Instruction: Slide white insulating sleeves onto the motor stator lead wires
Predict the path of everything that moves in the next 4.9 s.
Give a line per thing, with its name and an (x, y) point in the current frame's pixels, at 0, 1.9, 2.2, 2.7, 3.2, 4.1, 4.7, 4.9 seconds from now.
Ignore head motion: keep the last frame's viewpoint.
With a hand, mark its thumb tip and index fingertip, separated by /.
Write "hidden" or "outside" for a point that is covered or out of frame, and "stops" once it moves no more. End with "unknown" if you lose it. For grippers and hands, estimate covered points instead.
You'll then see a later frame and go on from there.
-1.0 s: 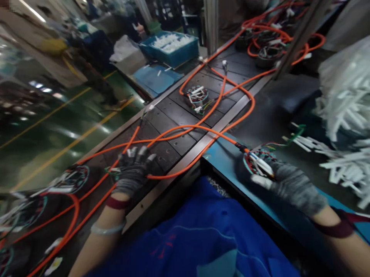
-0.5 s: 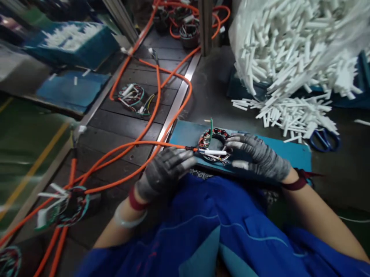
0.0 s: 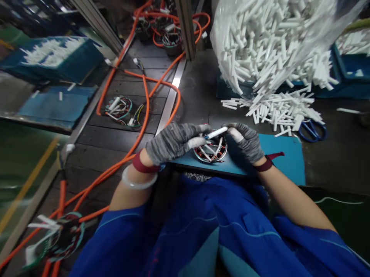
white insulating sleeve: hidden hidden hidden hidden hidden hidden (231, 140) (219, 140)
left hand: (201, 137)/(208, 128) (212, 142)/(205, 143) (227, 144)/(214, 142) (203, 157)/(206, 139) (200, 157)/(202, 145) (202, 150)/(204, 143) stops
right hand: (231, 129)/(223, 127) (219, 141)/(216, 139) (227, 141)/(226, 138) (218, 162)/(219, 159) (221, 150)/(218, 145) (246, 114)/(245, 113) (227, 142)/(223, 138) (220, 144)/(215, 141)

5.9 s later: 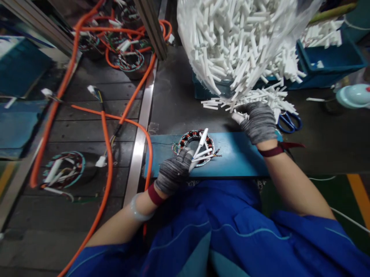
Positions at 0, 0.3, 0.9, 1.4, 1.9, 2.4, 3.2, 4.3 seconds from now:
white insulating sleeve: hidden hidden hidden hidden (226, 145) (219, 143) (215, 153) (206, 150)
left hand: (190, 160)/(189, 152) (189, 159)/(184, 155) (191, 161)/(188, 155) (192, 161)/(190, 156) (193, 160)/(190, 160) (195, 161)/(190, 160) (191, 159)/(191, 158) (196, 157)/(186, 160)
right hand: (230, 115)/(234, 112) (229, 104)/(235, 105) (230, 118)/(232, 113) (234, 116)/(240, 116) (229, 143)/(225, 138) (222, 143)/(216, 141) (214, 155)/(208, 150) (210, 150)/(207, 147)

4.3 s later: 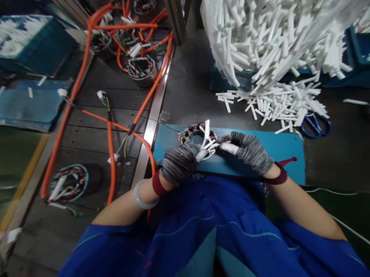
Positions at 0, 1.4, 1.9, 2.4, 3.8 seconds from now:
motor stator with orange cable: (198, 142) hidden outside stops
motor stator with orange cable: (68, 183) (68, 183) (74, 198) (108, 159) (192, 144)

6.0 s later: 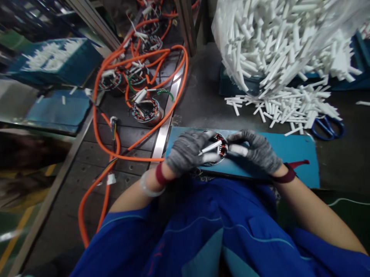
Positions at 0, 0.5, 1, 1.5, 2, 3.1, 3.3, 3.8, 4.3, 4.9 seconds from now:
white insulating sleeve: hidden hidden (258, 130) (231, 155) (230, 165) (228, 162) (228, 157) (235, 159) stops
white insulating sleeve: hidden hidden hidden hidden hidden hidden hidden (270, 131) (245, 150) (244, 151)
left hand: (216, 155)/(212, 136) (217, 167)/(211, 140) (208, 168)/(210, 158) (216, 171)/(217, 159) (217, 163)/(216, 158) (210, 161)/(213, 156) (214, 157)/(217, 155) (217, 161)/(217, 155) (224, 160)/(218, 157) (224, 157)/(219, 159)
right hand: (227, 149)/(226, 141) (243, 130)/(243, 121) (253, 134)/(255, 129) (234, 157)/(226, 152) (231, 164)/(223, 167) (229, 156)/(222, 153) (243, 156)/(234, 152) (267, 132)/(263, 128) (246, 151)/(240, 149) (241, 156)/(236, 153)

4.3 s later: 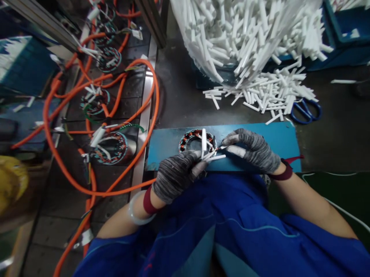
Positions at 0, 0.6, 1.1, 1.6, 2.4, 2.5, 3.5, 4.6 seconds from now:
motor stator with orange cable: (198, 146) (198, 146) (199, 146) (199, 147) (198, 148) (198, 148) (83, 255) hidden
motor stator with orange cable: (110, 148) (110, 148) (110, 148) (110, 148) (110, 148) (110, 148) (110, 148) (196, 160)
white insulating sleeve: (226, 147) (225, 148) (225, 148) (221, 147) (216, 153) (215, 154) hidden hidden
left hand: (205, 161)/(201, 157) (207, 157)/(203, 158) (206, 156)/(203, 156) (204, 162)/(204, 154) (204, 158)/(199, 156) (204, 159)/(197, 155) (97, 249)/(89, 251) (206, 145)/(215, 131)
right hand: (227, 148)/(221, 146) (222, 154)/(218, 150) (219, 153)/(218, 146) (214, 149)/(221, 153) (211, 151)/(209, 152) (213, 152)/(210, 149) (242, 151)/(240, 143) (241, 149)/(237, 144)

